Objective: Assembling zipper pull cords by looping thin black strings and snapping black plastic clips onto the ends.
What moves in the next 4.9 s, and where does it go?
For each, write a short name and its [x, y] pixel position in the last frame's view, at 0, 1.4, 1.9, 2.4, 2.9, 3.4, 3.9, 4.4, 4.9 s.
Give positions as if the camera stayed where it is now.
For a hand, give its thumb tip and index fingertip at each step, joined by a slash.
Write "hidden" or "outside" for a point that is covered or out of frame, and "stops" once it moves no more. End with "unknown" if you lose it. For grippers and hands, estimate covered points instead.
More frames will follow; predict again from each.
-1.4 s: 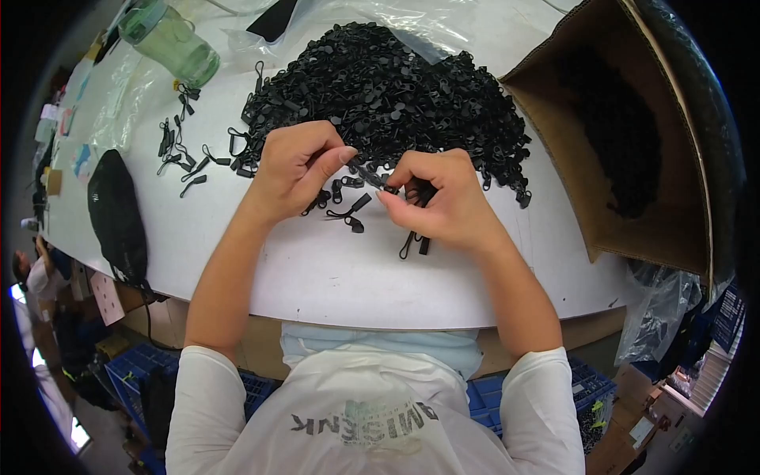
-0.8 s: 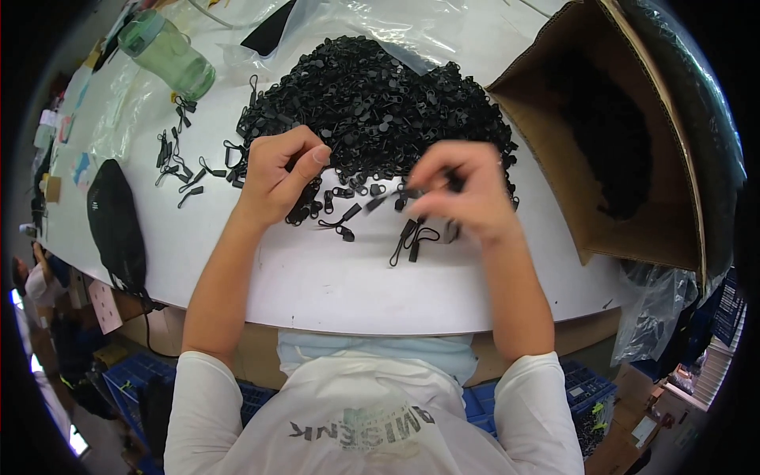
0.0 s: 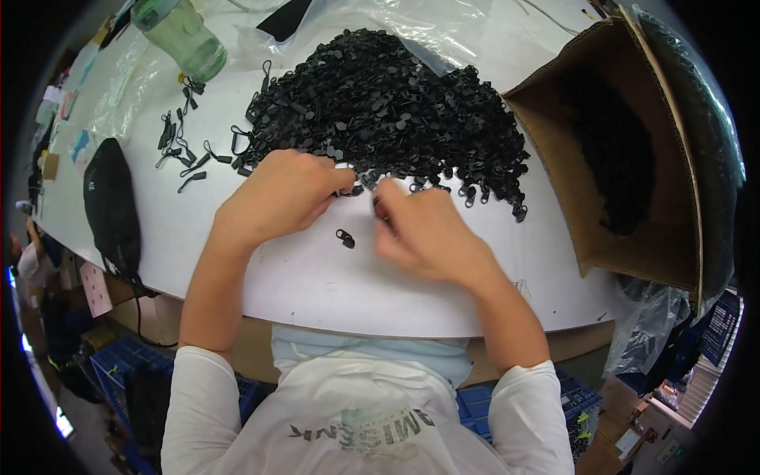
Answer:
black zipper pull cord: [381, 210] [371, 183] [378, 182] [387, 180] [391, 204] [396, 196] [395, 195] [396, 197] [402, 204]
left hand: [327, 200]/[336, 191] [362, 169]/[350, 169] [372, 185]/[361, 190] [369, 158]/[362, 178] [375, 166]/[383, 177] [367, 190]/[383, 173] [368, 189]/[387, 173] [382, 201]/[394, 187] [388, 189]/[384, 189]
right hand: [383, 224]/[385, 211] [378, 195]/[378, 176] [387, 203]/[390, 202] [376, 188]/[394, 192] [376, 208]/[396, 207] [385, 201]/[398, 201] [383, 203]/[394, 199] [401, 208]/[409, 203] [386, 204]/[405, 206]

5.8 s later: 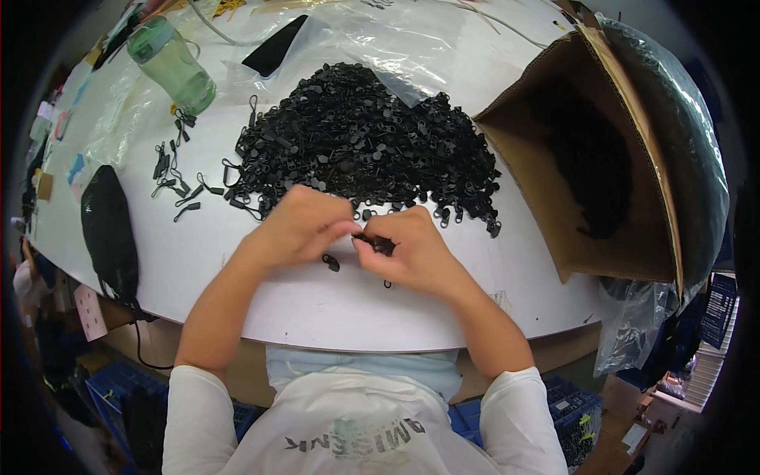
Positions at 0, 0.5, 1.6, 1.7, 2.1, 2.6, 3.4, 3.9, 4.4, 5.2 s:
black zipper pull cord: [375, 242] [394, 241] hidden hidden hidden hidden hidden hidden hidden hidden
black zipper pull cord: [387, 284] [387, 284] [420, 256] [416, 254] [387, 256] [391, 230] [375, 214] [367, 217] [371, 223] [378, 234]
left hand: [353, 222]/[336, 224] [337, 196]/[325, 197] [332, 215]/[325, 206] [334, 215]/[327, 208] [349, 208]/[341, 206] [349, 200]/[341, 201] [346, 199]/[335, 203] [350, 200]/[338, 205] [361, 213]/[352, 219] [360, 202]/[374, 203]
right hand: [362, 245]/[378, 245] [429, 229]/[436, 225] [407, 240]/[411, 243] [409, 237]/[412, 240] [391, 243]/[392, 239] [379, 236]/[377, 233] [371, 220]/[374, 208] [369, 221]/[368, 213] [369, 228]/[376, 228] [364, 238]/[371, 233]

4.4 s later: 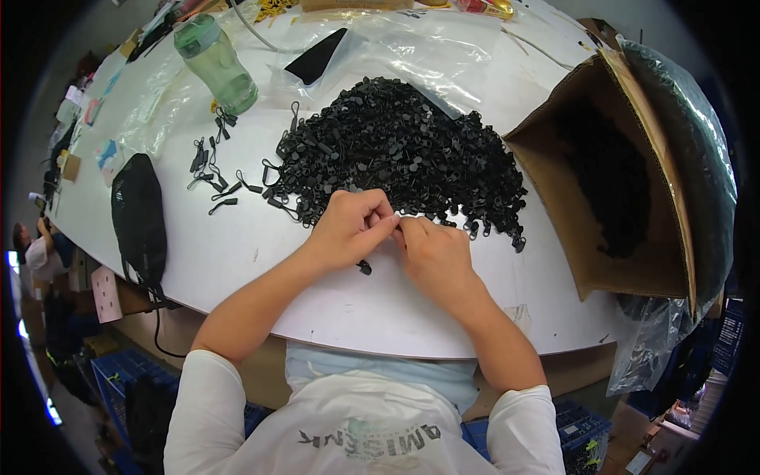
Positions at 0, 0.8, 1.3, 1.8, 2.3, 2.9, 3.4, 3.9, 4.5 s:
black zipper pull cord: [404, 231] [411, 240] [406, 249] [403, 241] [410, 232] [416, 236] [417, 246] [415, 238] [400, 247]
left hand: [394, 221]/[385, 227] [396, 210]/[408, 212] [393, 230]/[405, 224] [382, 230]/[402, 217] [392, 232]/[410, 212] [396, 226]/[404, 213] [408, 253]/[408, 239] [390, 219]/[393, 217] [381, 218]/[363, 230]

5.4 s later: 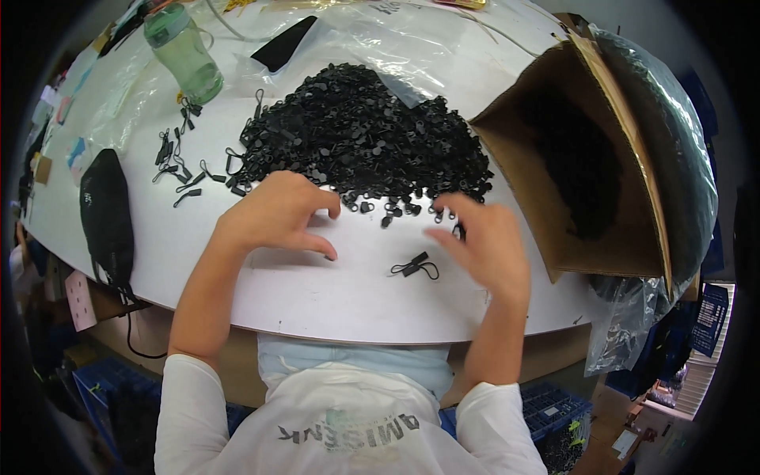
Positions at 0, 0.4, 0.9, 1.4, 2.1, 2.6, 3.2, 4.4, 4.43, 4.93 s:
black zipper slider: [329, 250] [329, 248] [366, 249] [349, 222] [362, 201] [359, 198] hidden hidden hidden hidden
bunch of black pull cords: [414, 266] [398, 254] [449, 279] [446, 271] hidden hidden hidden hidden hidden hidden
black zipper pull cord: hidden hidden hidden [493, 228] [401, 198] [371, 203] [387, 223] [383, 231] [385, 230] [392, 225]
left hand: [329, 253]/[325, 219] [325, 254]/[328, 237] [363, 256]/[362, 241] [355, 235]/[344, 219] [361, 211]/[352, 212] [355, 195]/[349, 200] [371, 203]/[363, 203] [375, 203]/[389, 200] [375, 203]/[389, 201] [365, 219]/[378, 208]
right hand: [435, 231]/[444, 207] [417, 263]/[422, 257] [503, 206]/[493, 228] [506, 197]/[486, 219] [407, 200]/[412, 209] [378, 213]/[376, 196] [375, 214]/[379, 211] [373, 232]/[379, 229] [373, 231]/[379, 229] [376, 227]/[380, 220]

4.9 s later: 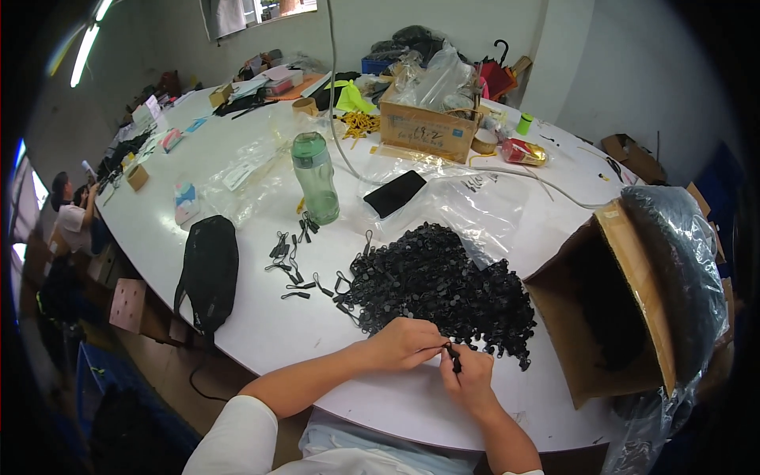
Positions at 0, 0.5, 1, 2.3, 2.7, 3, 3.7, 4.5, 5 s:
bunch of black pull cords: hidden hidden hidden hidden [553, 352] [488, 360] hidden hidden hidden
black zipper pull cord: [454, 356] [446, 355] [447, 358] [498, 351] hidden hidden hidden hidden hidden
black zipper pull cord: hidden hidden hidden hidden hidden [491, 328] [474, 346] [448, 348] hidden
left hand: [435, 349]/[446, 343] [436, 349]/[445, 339] [440, 349]/[441, 345] [427, 350]/[429, 337] [414, 347]/[416, 338] [414, 344]/[417, 331] [416, 335]/[415, 329] [427, 351]/[435, 346] [424, 362]/[429, 359]
right hand: [442, 356]/[446, 351] [442, 358]/[447, 355] [441, 358]/[449, 359] [494, 349]/[495, 356] [578, 332]/[571, 329] [498, 326]/[490, 328] [466, 342]/[470, 346] [451, 351]/[453, 352] [437, 366]/[443, 368]

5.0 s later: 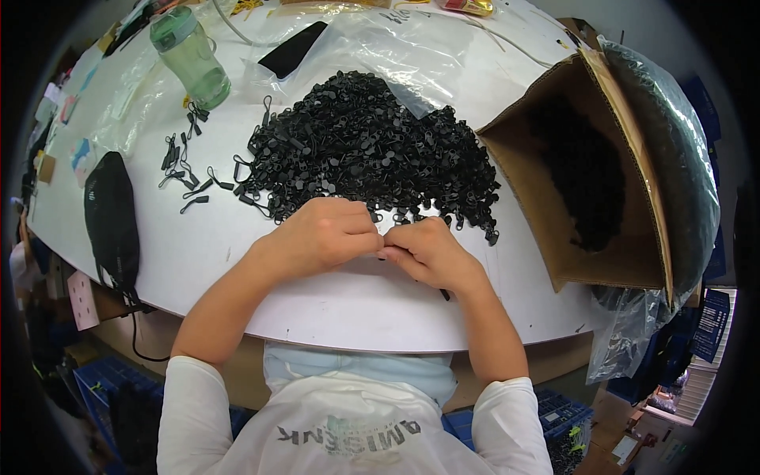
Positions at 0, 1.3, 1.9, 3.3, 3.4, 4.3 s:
left hand: [362, 251]/[367, 246] [376, 226]/[364, 245] [363, 203]/[356, 215] [369, 231]/[381, 216] [370, 232]/[382, 217] [366, 228]/[365, 221]
right hand: [380, 253]/[389, 253] [374, 242]/[382, 236] [377, 240]/[381, 229] [386, 235]/[386, 227] [386, 235]/[387, 226] [373, 252]/[380, 256]

